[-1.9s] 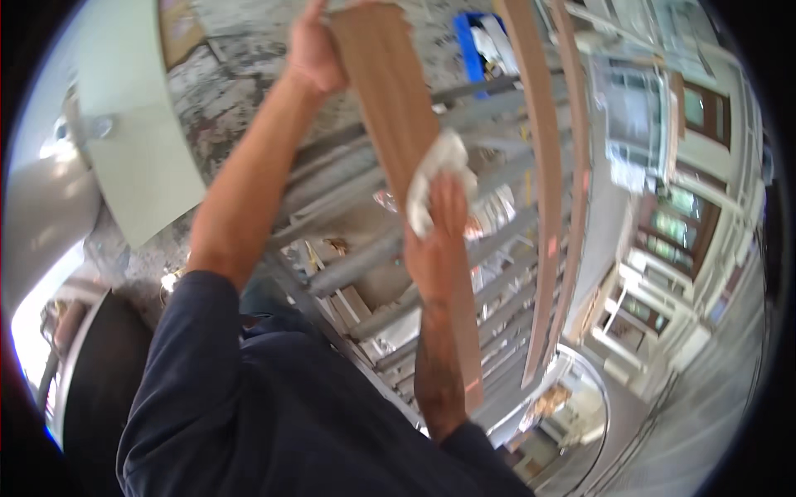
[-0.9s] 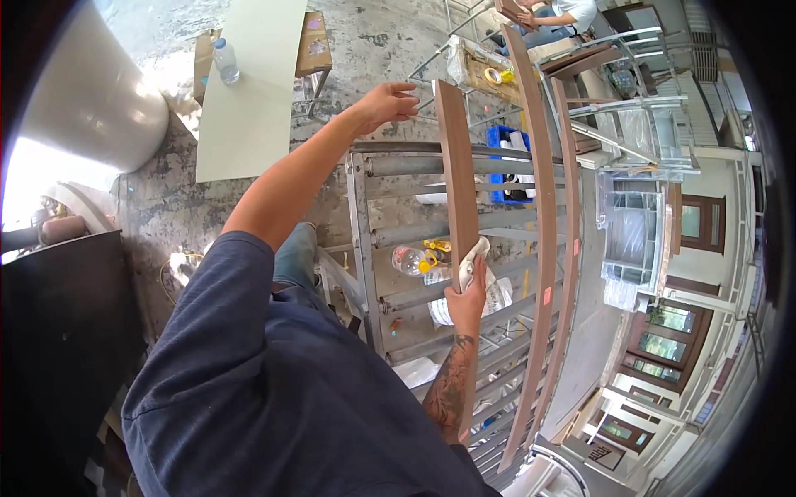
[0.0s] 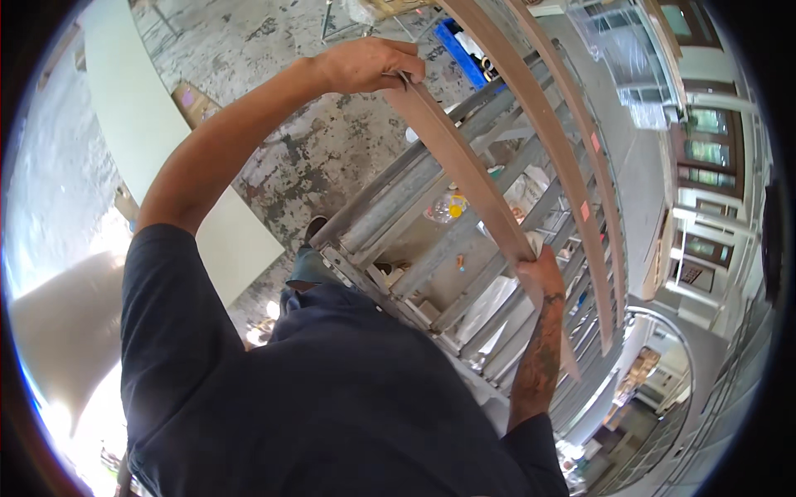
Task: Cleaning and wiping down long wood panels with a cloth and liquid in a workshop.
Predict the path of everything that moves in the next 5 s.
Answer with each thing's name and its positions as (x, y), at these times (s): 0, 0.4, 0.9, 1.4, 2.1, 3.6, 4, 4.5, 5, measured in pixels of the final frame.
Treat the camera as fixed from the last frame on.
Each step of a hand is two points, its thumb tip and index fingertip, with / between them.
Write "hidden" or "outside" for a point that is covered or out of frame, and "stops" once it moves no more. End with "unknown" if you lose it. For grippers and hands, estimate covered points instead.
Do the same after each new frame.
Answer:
long brown wood panel: (495, 214) (492, 215) (500, 219) (498, 243) (493, 218) (495, 217) (492, 216) stops
white wiping cloth: (534, 246) (524, 245) (519, 239) (494, 234) (525, 238) stops
left hand: (397, 90)/(411, 79) (383, 88)/(405, 84) (376, 80)/(398, 77) (361, 83)/(378, 85) (385, 69)/(384, 68) (394, 81)/(405, 80) stops
right hand: (517, 263)/(523, 245) (513, 265)/(519, 249) (514, 262)/(518, 248) (498, 260)/(501, 246) (513, 259)/(518, 242) stops

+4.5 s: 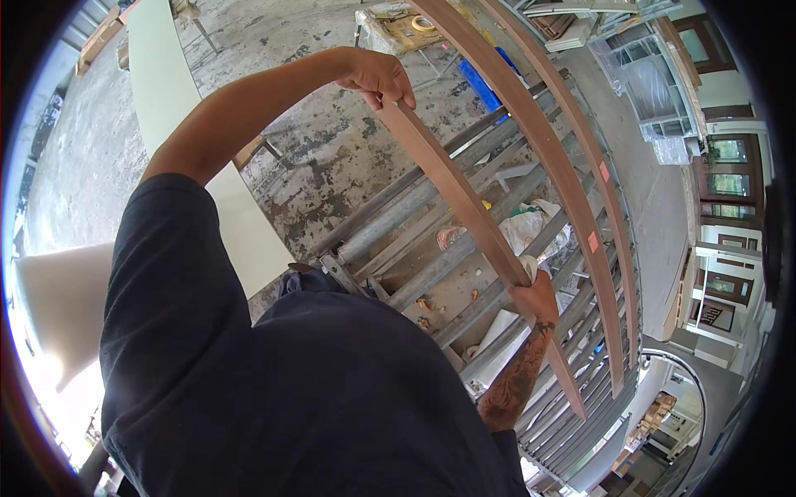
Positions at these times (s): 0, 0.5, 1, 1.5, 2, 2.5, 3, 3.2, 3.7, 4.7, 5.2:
long brown wood panel: (488, 239) (486, 237) (489, 236) (489, 234) (492, 240) (487, 238) (488, 240) (489, 240) (489, 240) (485, 242) (464, 255)
white wiping cloth: (529, 267) (529, 266) (531, 267) (532, 267) (528, 266) (528, 264) (527, 266) (527, 267) (528, 265) (534, 276) (528, 293)
left hand: (397, 101)/(410, 106) (397, 104)/(412, 106) (395, 102)/(415, 104) (404, 108)/(413, 108) (409, 106)/(412, 103) (400, 101)/(409, 104) (399, 102)/(402, 100) (396, 97)/(401, 94) (400, 96)/(399, 90) (367, 109)/(370, 96) (372, 145)/(375, 129)
right hand: (514, 288)/(522, 273) (514, 287)/(519, 273) (514, 289)/(523, 273) (514, 288)/(522, 273) (514, 287)/(522, 272) (514, 287)/(521, 270) (513, 289)/(519, 272) (513, 290)/(519, 273) (513, 288)/(519, 271) (512, 293)/(521, 279) (503, 311)/(519, 294)

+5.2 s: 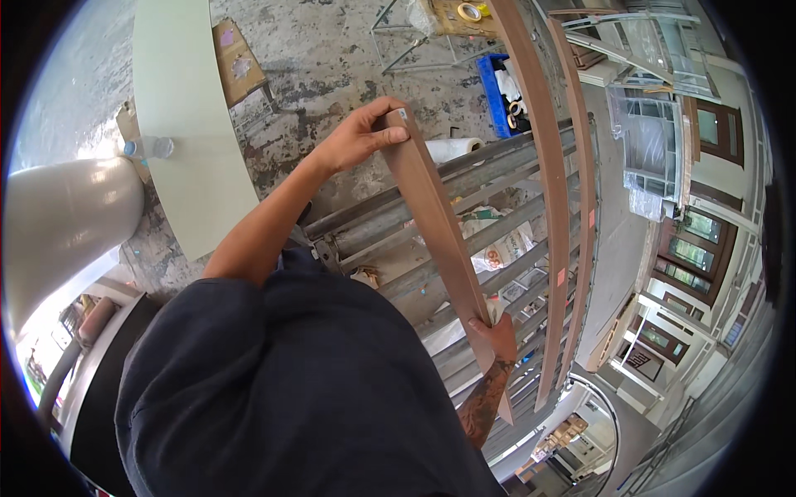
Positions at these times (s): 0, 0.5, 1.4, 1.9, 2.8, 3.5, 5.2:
long brown wood panel: (455, 267) (424, 276) (420, 281) (418, 297) (421, 338) (408, 318) (410, 326)
white wiping cloth: (495, 309) (478, 206) (460, 218) (388, 226) (381, 262) (420, 271) (381, 256)
left hand: (407, 135)/(410, 116) (386, 177)/(391, 145) (370, 167)/(361, 168) (334, 181)/(351, 169) (354, 233)/(367, 216) (347, 221)/(359, 203) (330, 197)/(346, 189)
right hand: (470, 321)/(485, 307) (497, 228)/(500, 210) (462, 231)/(467, 209) (404, 254)/(403, 214) (399, 280)/(380, 250) (401, 283)/(414, 246) (375, 278)/(382, 241)

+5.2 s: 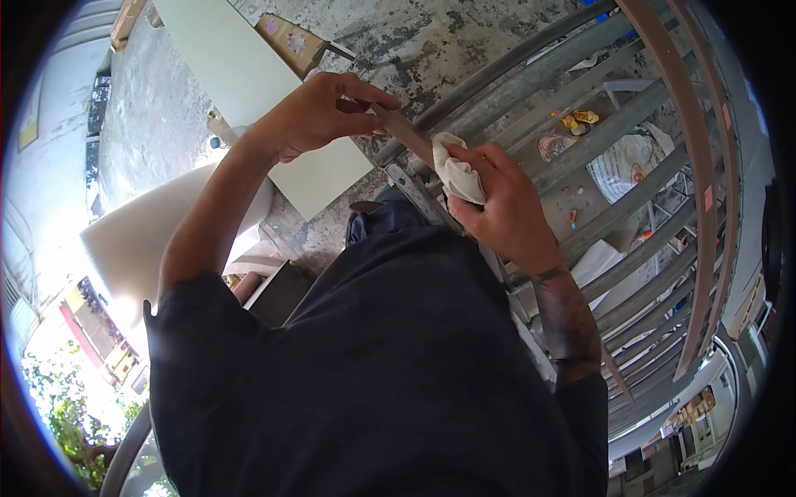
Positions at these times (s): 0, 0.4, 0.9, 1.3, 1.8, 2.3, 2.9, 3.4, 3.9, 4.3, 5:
long brown wood panel: (504, 255) (504, 256) (508, 258) (510, 258) (511, 259) (513, 257) (510, 251) (511, 239) (518, 235) (514, 238) (506, 239)
white wiping cloth: (456, 169) (456, 167) (460, 168) (463, 166) (466, 165) (468, 166) (470, 166) (475, 163) (494, 165) stops
left hand: (374, 115)/(394, 103) (376, 116)/(395, 102) (379, 115)/(395, 99) (382, 110)/(394, 96) (386, 109)/(395, 97) (383, 106)/(394, 92) (394, 111)/(394, 88) (401, 108)/(401, 91) (378, 74)/(404, 79) (421, 109)/(425, 88) (375, 100)/(406, 77)

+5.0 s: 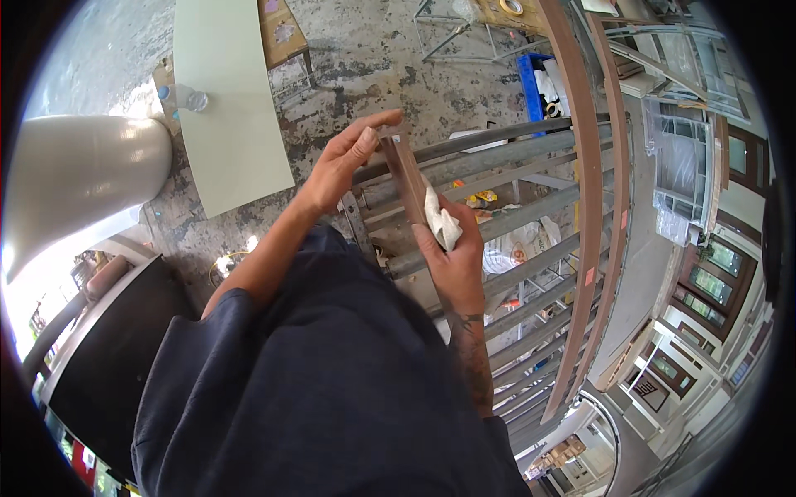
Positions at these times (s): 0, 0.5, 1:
long brown wood panel: (442, 280) (438, 301) (435, 299)
white wiping cloth: (440, 219) (424, 201) (411, 172)
left hand: (374, 128)/(399, 119) (411, 184)/(412, 139) (406, 180)/(413, 144)
right hand: (422, 226)/(437, 195) (424, 236)/(426, 199) (415, 210)/(414, 166)

